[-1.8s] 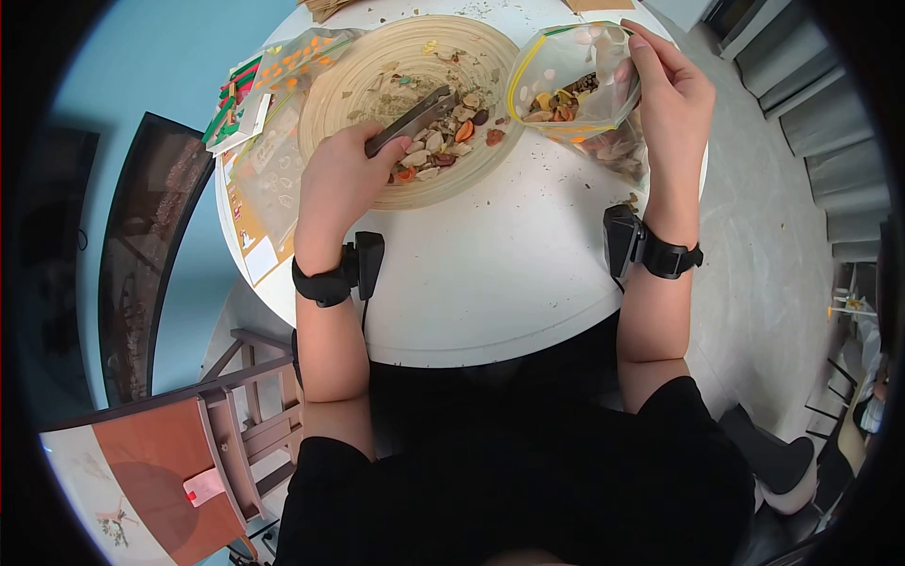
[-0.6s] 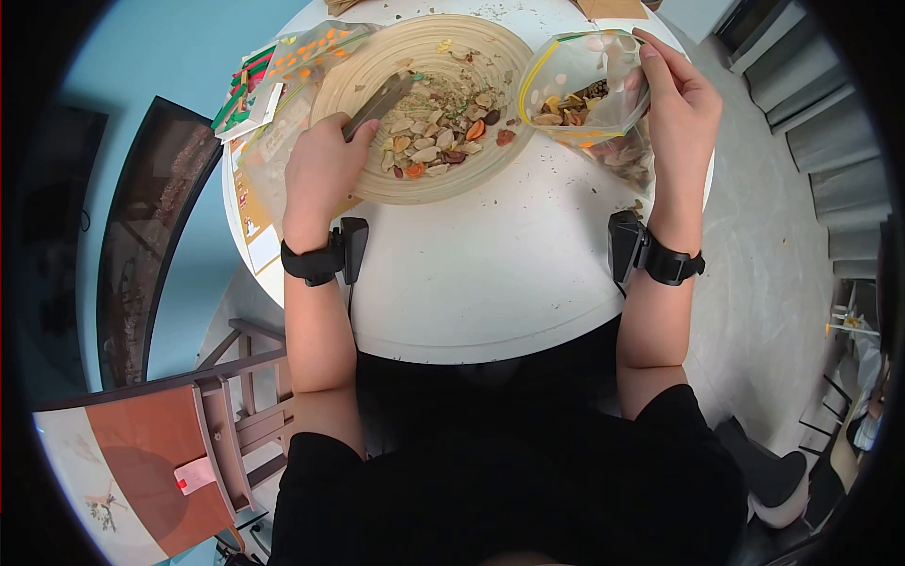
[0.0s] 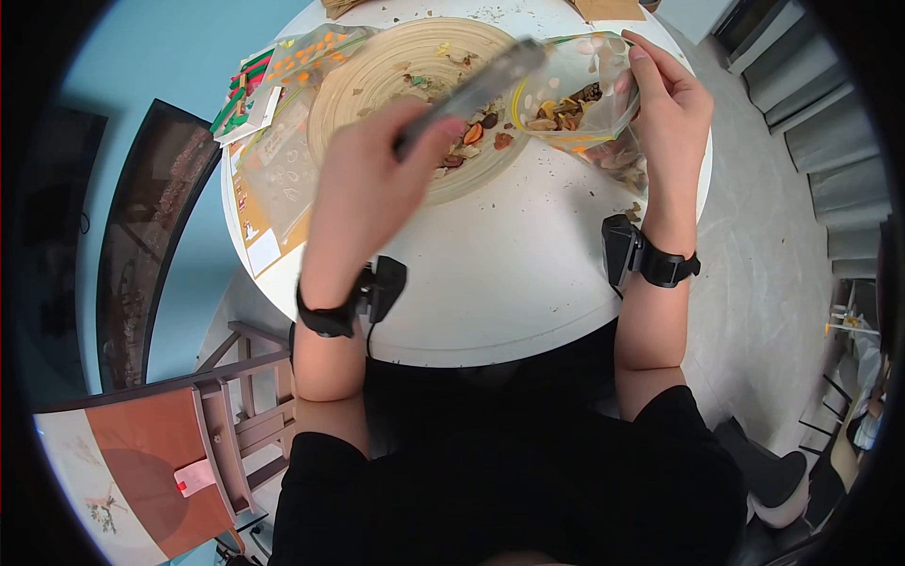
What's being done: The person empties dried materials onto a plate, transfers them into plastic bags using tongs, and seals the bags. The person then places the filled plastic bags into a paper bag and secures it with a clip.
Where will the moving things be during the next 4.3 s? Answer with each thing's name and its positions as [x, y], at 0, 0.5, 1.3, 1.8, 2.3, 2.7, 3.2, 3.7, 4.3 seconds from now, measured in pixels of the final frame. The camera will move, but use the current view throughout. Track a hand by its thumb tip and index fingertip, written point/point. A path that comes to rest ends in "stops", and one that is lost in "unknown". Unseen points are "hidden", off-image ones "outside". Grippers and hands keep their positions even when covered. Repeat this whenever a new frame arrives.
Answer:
metal tongs: [471, 95] [428, 79] [410, 78] [410, 95] [467, 102] [338, 166] [349, 137] [348, 153] [408, 168]
left hand: [456, 124]/[427, 134] [426, 96]/[385, 106] [403, 97]/[375, 112] [402, 112]/[373, 120] [456, 134]/[411, 147] [333, 190]/[305, 197] [344, 169]/[321, 182] [342, 179]/[319, 208] [406, 189]/[364, 213]

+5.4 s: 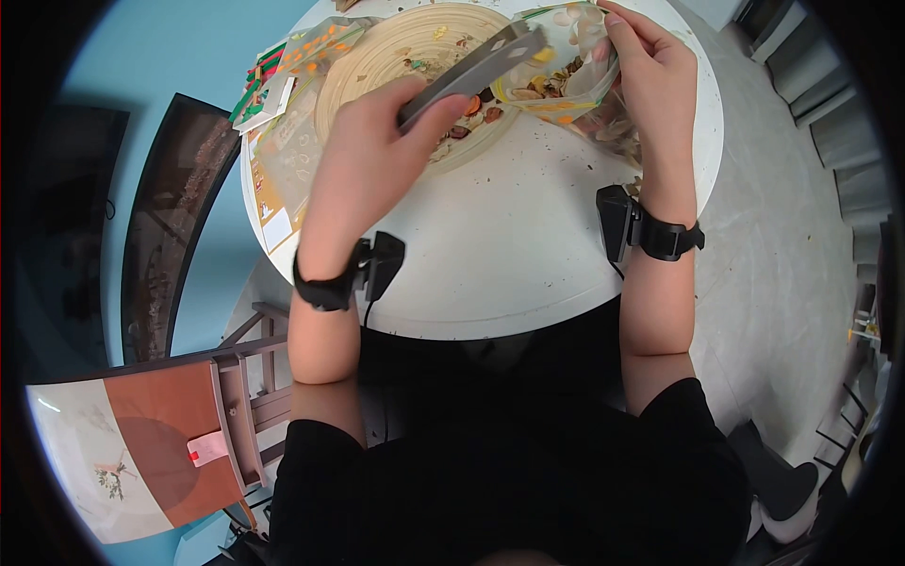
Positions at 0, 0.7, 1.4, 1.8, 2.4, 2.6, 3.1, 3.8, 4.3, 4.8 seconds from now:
metal tongs: [472, 75] [403, 113] [423, 126] [414, 86] [407, 73] [374, 115] [410, 96] [421, 58] [399, 107] [401, 113]
clear zip bag with yellow and green rim: [570, 75] [573, 74] [581, 75] [592, 74] [616, 76] [623, 81] [594, 76] [577, 79] stops
left hand: [463, 102]/[432, 117] [393, 129]/[372, 158] [416, 143]/[390, 161] [403, 115]/[379, 141] [401, 99]/[379, 127] [371, 133]/[347, 160] [409, 111]/[379, 132] [409, 96]/[390, 110] [393, 121]/[365, 140] [394, 128]/[379, 147]
right hand: [614, 17]/[598, 11] [624, 17]/[605, 11] [636, 11]/[620, 5] [644, 17]/[631, 12] [669, 35]/[666, 2] [673, 27]/[663, 4] [650, 6]/outside [615, 0]/outside [627, 8]/outside [618, 7]/outside

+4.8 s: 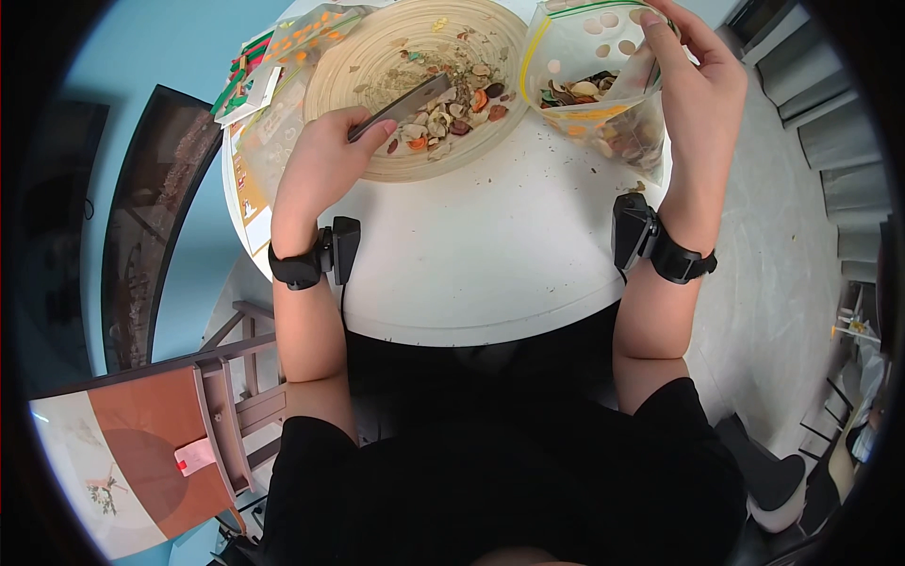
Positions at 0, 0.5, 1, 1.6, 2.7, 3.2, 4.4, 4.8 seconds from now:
metal tongs: [400, 108] [382, 92] [405, 120] [402, 98] [431, 97] [430, 107] [408, 67] [430, 122]
left hand: [392, 124]/[374, 143] [375, 111]/[343, 143] [396, 139]/[359, 161] [390, 121]/[370, 138] [425, 109]/[395, 129] [420, 130]/[395, 133] [391, 98]/[363, 117] [418, 147]/[385, 150]

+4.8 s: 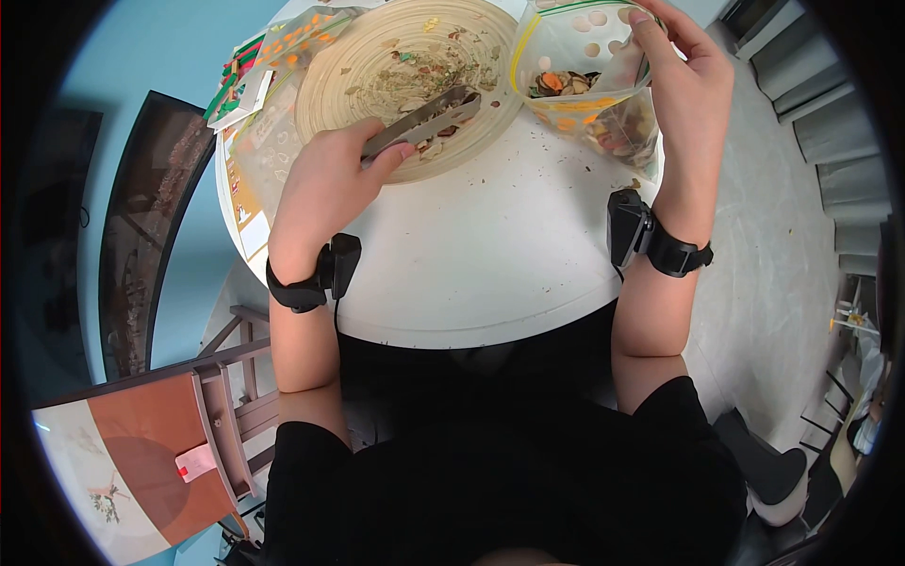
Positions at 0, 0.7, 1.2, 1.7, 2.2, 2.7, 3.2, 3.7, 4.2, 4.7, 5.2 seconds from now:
metal tongs: [421, 123] [455, 56] [363, 134] [369, 127] [384, 108] [404, 60] [348, 140] [354, 148] [395, 78] [385, 110] [383, 139]
left hand: [410, 148]/[377, 152] [436, 95]/[403, 102] [357, 161]/[328, 173] [358, 147]/[332, 159] [376, 131]/[342, 142] [389, 99]/[355, 118] [340, 164]/[310, 185] [344, 173]/[321, 183] [378, 117]/[344, 141] [376, 140]/[343, 161] [377, 160]/[344, 172]

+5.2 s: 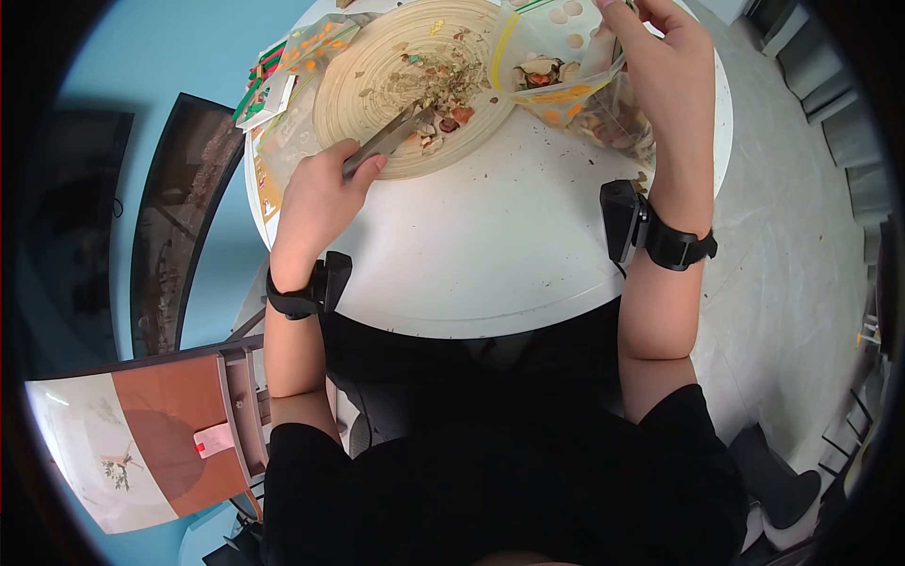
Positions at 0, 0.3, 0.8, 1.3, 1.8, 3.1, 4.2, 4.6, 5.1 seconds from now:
metal tongs: [387, 137] [379, 122] [438, 63] [405, 132] [413, 133] [402, 122] [377, 128] [386, 149] [410, 70]
left hand: [381, 157]/[353, 169] [369, 144]/[344, 162] [425, 94]/[384, 106] [394, 149]/[362, 175] [404, 152]/[373, 169] [399, 140]/[366, 153] [368, 151]/[337, 177] [379, 171]/[348, 189] [398, 106]/[372, 120]

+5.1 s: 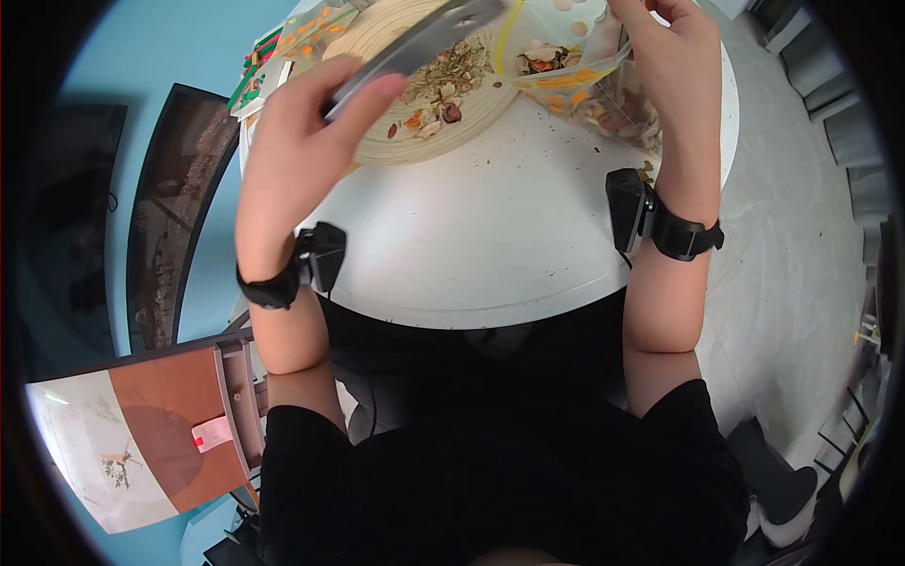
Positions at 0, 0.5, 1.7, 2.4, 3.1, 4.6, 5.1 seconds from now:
metal tongs: [413, 51] [395, 111] [374, 148] [363, 128] [397, 126] [383, 148] [377, 94]
left hand: [400, 87]/[372, 103] [388, 130]/[357, 146] [360, 173]/[334, 188] [354, 151]/[328, 177] [387, 151]/[358, 170] [372, 173]/[342, 195] [362, 128]/[337, 163]

